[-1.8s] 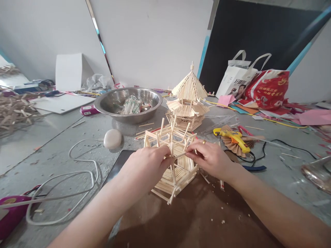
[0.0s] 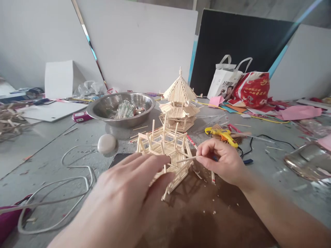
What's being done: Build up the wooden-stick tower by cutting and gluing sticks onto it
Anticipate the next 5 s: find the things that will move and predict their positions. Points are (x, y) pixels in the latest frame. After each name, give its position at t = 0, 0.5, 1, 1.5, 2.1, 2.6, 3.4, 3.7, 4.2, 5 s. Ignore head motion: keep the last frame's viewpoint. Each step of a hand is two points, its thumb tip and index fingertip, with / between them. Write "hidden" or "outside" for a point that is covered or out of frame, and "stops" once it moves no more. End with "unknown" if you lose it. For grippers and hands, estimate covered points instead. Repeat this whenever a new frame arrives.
short wooden stick: (187, 160) (211, 191) (202, 184) (192, 173) (194, 173) (205, 183) (200, 177) (200, 185) (200, 184) hidden
blue cutting pliers: (243, 162) (243, 162) (243, 162) (230, 167) (234, 153) (237, 169) (216, 175) (211, 180) (209, 179) (208, 179)
left hand: (171, 171)/(170, 164) (202, 196)/(200, 205) (199, 186)/(198, 196) (189, 176)/(188, 184) (194, 175)/(193, 183) (206, 185)/(207, 193) (201, 182)/(200, 191) (207, 187)/(207, 197) (208, 188)/(207, 197) (207, 187)/(202, 200)
right hand: (197, 158)/(205, 159) (217, 195)/(224, 198) (207, 185)/(210, 186) (227, 172)/(231, 166) (240, 164)/(240, 159) (233, 184)/(227, 180) (217, 184)/(212, 169) (215, 188)/(208, 173) (216, 188)/(208, 174) (216, 189)/(211, 180)

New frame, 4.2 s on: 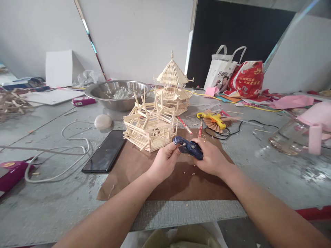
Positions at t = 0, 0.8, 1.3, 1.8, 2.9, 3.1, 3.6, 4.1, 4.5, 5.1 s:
short wooden stick: (179, 146) hidden hidden (183, 145) (162, 117) (151, 119) stops
blue cutting pliers: (191, 148) (191, 149) (190, 147) (203, 136) (219, 140) stops
left hand: (184, 147)/(184, 157) (184, 148)/(181, 160) (184, 148)/(183, 157) (184, 148)/(185, 143) (143, 124)/(141, 116) (145, 121)/(144, 116) (144, 119)/(145, 120) stops
right hand: (197, 157)/(190, 145) (198, 157)/(193, 151) (196, 154)/(195, 149) (200, 141)/(207, 131) (165, 117)/(163, 118) (158, 117)/(157, 119) (157, 118)/(155, 119) (157, 118)/(158, 117) stops

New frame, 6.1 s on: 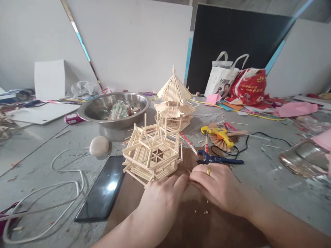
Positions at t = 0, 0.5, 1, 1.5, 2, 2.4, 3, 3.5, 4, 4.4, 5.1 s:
short wooden stick: (175, 162) (191, 178) (189, 177) (191, 181) (192, 181) (192, 181) (191, 181) (195, 183) (196, 183) (192, 178) (197, 186)
blue cutting pliers: (214, 160) (218, 167) (213, 170) (203, 179) (203, 179) (204, 179) (204, 179) (205, 179) (206, 180) (213, 165) (215, 162)
left hand: (181, 190)/(187, 188) (191, 179)/(193, 187) (189, 180)/(192, 184) (191, 183)/(196, 189) (192, 182)/(194, 193) (193, 183)/(195, 193) (191, 183)/(194, 193) (193, 183)/(194, 197) (194, 183)/(192, 198) (192, 180)/(192, 192) (196, 188)/(199, 189)
right hand: (197, 181)/(192, 179) (226, 180)/(220, 154) (222, 176)/(213, 163) (214, 185)/(205, 169) (215, 185)/(206, 171) (215, 185)/(206, 173) (214, 186)/(206, 175) (216, 187)/(207, 179) (216, 188)/(209, 181) (218, 175)/(214, 165) (213, 170)/(215, 154)

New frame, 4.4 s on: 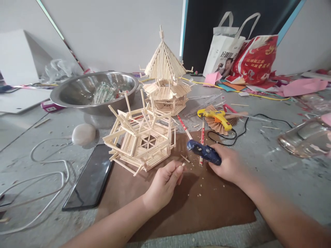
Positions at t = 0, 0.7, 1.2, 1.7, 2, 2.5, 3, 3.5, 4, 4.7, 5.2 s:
short wooden stick: (183, 165) (188, 173) (194, 182) (198, 195) (199, 203) stops
blue cutting pliers: (205, 152) (208, 148) (193, 179) stops
yellow hot glue gun: (216, 117) (216, 117) (213, 114) (215, 110) (218, 104) (173, 134) (165, 141) (163, 142) (170, 140) (174, 138) (180, 137)
left hand: (182, 168)/(183, 179) (186, 175)/(189, 176) (188, 185)/(190, 184) (188, 197)/(192, 198) (194, 206)/(191, 204) (195, 207)/(188, 202) stops
right hand: (211, 160)/(208, 150) (207, 155)/(210, 138) (219, 122)/(221, 120) unknown

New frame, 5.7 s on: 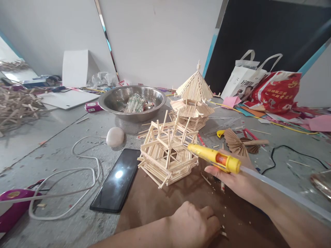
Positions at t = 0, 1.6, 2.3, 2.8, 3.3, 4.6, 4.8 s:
short wooden stick: (223, 234) hidden (184, 160) (173, 149) (172, 149) (173, 146) (173, 146)
yellow hot glue gun: (216, 158) (242, 144) stops
left hand: (216, 237)/(210, 230) (183, 166)/(187, 165) (179, 162)/(177, 163) (170, 154)/(165, 138) (170, 151)/(167, 149) (170, 149)/(166, 150) (170, 149)/(165, 153)
right hand: (207, 166)/(215, 168) (238, 135)/(244, 142) (191, 162)/(186, 159) (184, 149)/(183, 149) (184, 148)/(183, 151) (185, 156)/(177, 145) (185, 156)/(177, 144)

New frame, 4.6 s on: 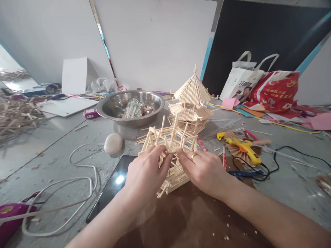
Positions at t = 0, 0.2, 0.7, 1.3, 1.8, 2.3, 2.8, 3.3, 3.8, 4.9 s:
hexagonal wooden-stick tower frame: (169, 161) (169, 161) (169, 161) (169, 161) (169, 161) (169, 161) (169, 161) (167, 160) (170, 175) (170, 175)
left hand: (169, 156)/(166, 157) (170, 156)/(164, 160) (170, 156)/(165, 160) (169, 156)/(165, 159) (168, 157)/(165, 161) (158, 151)/(156, 142) (148, 144)/(147, 139) (151, 143)/(149, 138) (153, 144)/(152, 143) (159, 151)/(164, 141)
right hand: (185, 162)/(177, 151) (185, 162)/(177, 151) (184, 163)/(177, 151) (184, 151)/(179, 146) (182, 151)/(179, 150) (193, 149)/(189, 145) (198, 143)/(194, 139) (194, 143)/(191, 137) (208, 167)/(201, 160) (212, 174)/(203, 166)

